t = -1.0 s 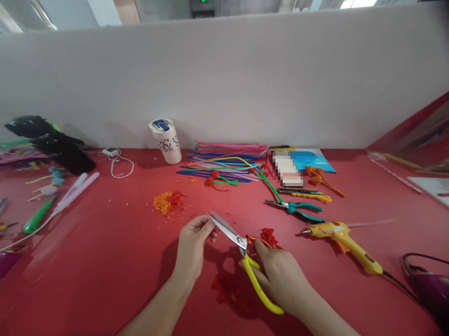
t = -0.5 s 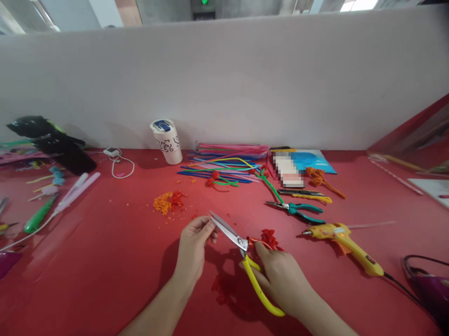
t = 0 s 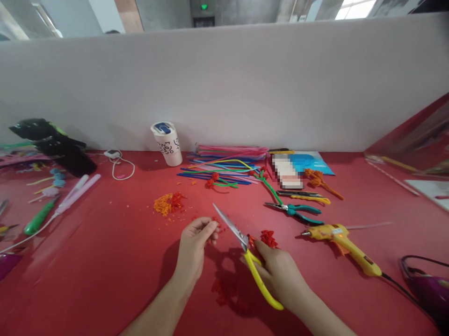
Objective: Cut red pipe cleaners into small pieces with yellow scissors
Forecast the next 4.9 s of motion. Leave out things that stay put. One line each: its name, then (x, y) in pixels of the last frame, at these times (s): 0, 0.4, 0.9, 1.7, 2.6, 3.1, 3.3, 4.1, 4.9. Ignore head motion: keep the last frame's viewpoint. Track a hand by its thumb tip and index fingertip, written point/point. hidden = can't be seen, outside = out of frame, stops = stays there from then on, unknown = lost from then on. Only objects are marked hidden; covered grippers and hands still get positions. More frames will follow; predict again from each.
yellow-handled scissors: (247, 249) (256, 237) (258, 240) (272, 222) (256, 243) (251, 248) (250, 250) (245, 253) (245, 254)
short red pipe cleaner piece: (216, 221) (241, 247) (248, 250) hidden hidden hidden hidden hidden hidden
short red pipe cleaner piece: hidden hidden hidden hidden (246, 253) (244, 253) (242, 252) (213, 223) (212, 223)
left hand: (215, 224)/(215, 228) (239, 252)/(241, 259) (236, 251)/(239, 255) (258, 309)/(256, 302) (247, 256)/(245, 260) (240, 258)/(245, 256) (239, 259)/(245, 259) (214, 225)/(215, 227) (213, 226)/(215, 225)
right hand: (246, 255)/(258, 261) (249, 246)/(253, 250) (260, 249)/(260, 251) (273, 234)/(276, 235) (252, 257)/(256, 258) (253, 259)/(260, 260) (250, 259)/(259, 262) (246, 262)/(255, 256) (249, 264)/(256, 258)

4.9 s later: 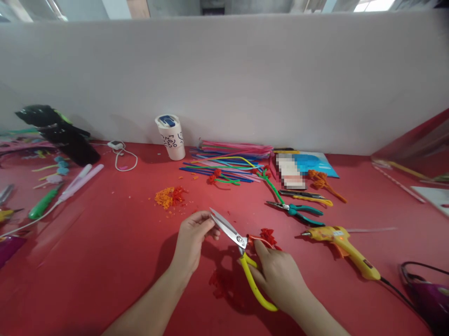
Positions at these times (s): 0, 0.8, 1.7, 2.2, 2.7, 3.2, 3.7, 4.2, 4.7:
yellow-handled scissors: (243, 250) (251, 237) (255, 238) (247, 248) (245, 247) (246, 247) (249, 244) (249, 239) (248, 235)
short red pipe cleaner piece: (213, 217) (230, 229) (244, 247) (218, 218) (215, 216) (216, 217) (221, 219) (242, 248) (238, 243)
left hand: (214, 220)/(216, 220) (229, 229)/(230, 233) (243, 251)/(242, 251) (219, 220)/(220, 221) (218, 220)/(219, 222) (218, 220)/(218, 223) (222, 224)/(223, 227) (241, 254)/(245, 255) (237, 245)/(237, 247)
right hand: (247, 260)/(255, 255) (244, 244)/(251, 250) (248, 248)/(252, 250) (247, 255)/(255, 252) (245, 257)/(255, 254) (246, 257)/(256, 255) (245, 251)/(256, 256) (248, 252)/(253, 253) (246, 247)/(253, 250)

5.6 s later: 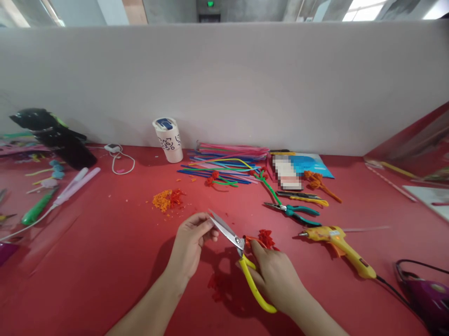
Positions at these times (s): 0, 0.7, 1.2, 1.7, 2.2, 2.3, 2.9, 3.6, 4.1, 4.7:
yellow-handled scissors: (243, 252) (242, 253) (253, 232) (258, 228) (263, 229) (262, 228) (248, 239) (240, 248) (239, 249) (243, 247)
short red pipe cleaner piece: (211, 218) (211, 218) (227, 228) (242, 247) (237, 241) (236, 238) (226, 227) (211, 221) (209, 219) (217, 220)
left hand: (213, 221)/(213, 222) (213, 221)/(213, 222) (227, 233)/(227, 237) (238, 248)/(240, 253) (239, 245)/(237, 249) (237, 243)/(235, 246) (227, 232)/(226, 232) (212, 221)/(213, 223) (210, 221)/(211, 223) (219, 226)/(219, 229)
right hand: (243, 260)/(251, 256) (242, 261)/(251, 259) (242, 240)/(244, 248) (245, 241)/(248, 249) (249, 241)/(250, 245) (249, 241)/(249, 243) (243, 250)/(252, 251) (244, 259)/(252, 255) (243, 258)/(250, 253) (242, 254)/(247, 257)

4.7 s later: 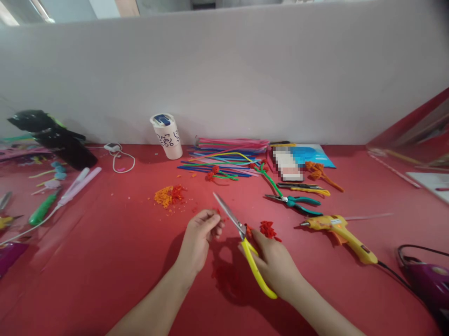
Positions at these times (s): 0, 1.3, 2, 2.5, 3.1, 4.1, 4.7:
yellow-handled scissors: (245, 238) (244, 241) (244, 242) (244, 241) (248, 237) (267, 224) (264, 222)
short red pipe cleaner piece: (218, 213) (215, 215) (214, 214) (214, 214) (218, 214) (245, 240) (247, 240)
left hand: (220, 219)/(220, 221) (216, 215)/(216, 217) (215, 215)/(216, 217) (215, 214)/(217, 215) (218, 216)/(218, 217) (243, 243)/(241, 249) (245, 242)/(245, 248)
right hand: (244, 245)/(249, 247) (247, 250)/(253, 241) (245, 250)/(255, 247) (247, 250)/(257, 247) (244, 245)/(256, 248) (250, 233)/(251, 237) (250, 233)/(252, 238)

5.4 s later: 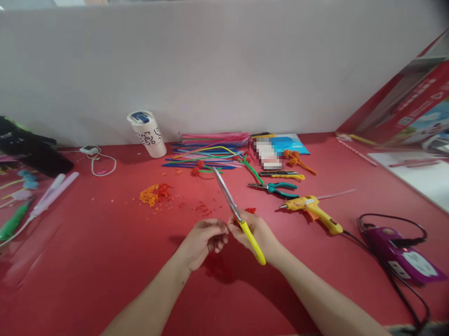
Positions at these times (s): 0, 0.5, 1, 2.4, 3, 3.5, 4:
yellow-handled scissors: (241, 221) (243, 210) (254, 202) (249, 201) (247, 205) (227, 212) (229, 220)
short red pipe cleaner piece: hidden hidden hidden hidden (228, 241) (225, 227) (224, 227)
left hand: (226, 230)/(226, 234) (223, 219)/(222, 233) (204, 212)/(206, 207) (224, 244)/(232, 246) (219, 246)/(229, 250) (223, 234)/(226, 233) (222, 231)/(225, 232)
right hand: (232, 228)/(233, 230) (237, 220)/(240, 224) (255, 211)/(262, 216) (250, 211)/(252, 214) (247, 215)/(251, 218) (228, 223)/(234, 224) (227, 230)/(234, 230)

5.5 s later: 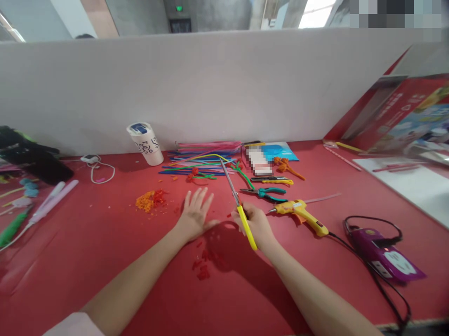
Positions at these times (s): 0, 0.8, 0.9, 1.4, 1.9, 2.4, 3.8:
yellow-handled scissors: (239, 206) (227, 214) (225, 216) (226, 217) (221, 225) (220, 226) (228, 203)
short red pipe cleaner piece: hidden (221, 220) (221, 223) (220, 227) (194, 204) (190, 203) (213, 216)
left hand: (217, 221)/(212, 194) (218, 222)/(224, 220) (220, 228)/(227, 226) (220, 229)/(222, 230) (194, 206)/(194, 205) (191, 204)/(192, 204) (211, 218)/(214, 222)
right hand: (234, 215)/(237, 216) (227, 224)/(232, 225) (226, 225)/(232, 226) (223, 225)/(228, 226) (221, 231)/(228, 229) (221, 233)/(229, 231) (216, 213)/(218, 219)

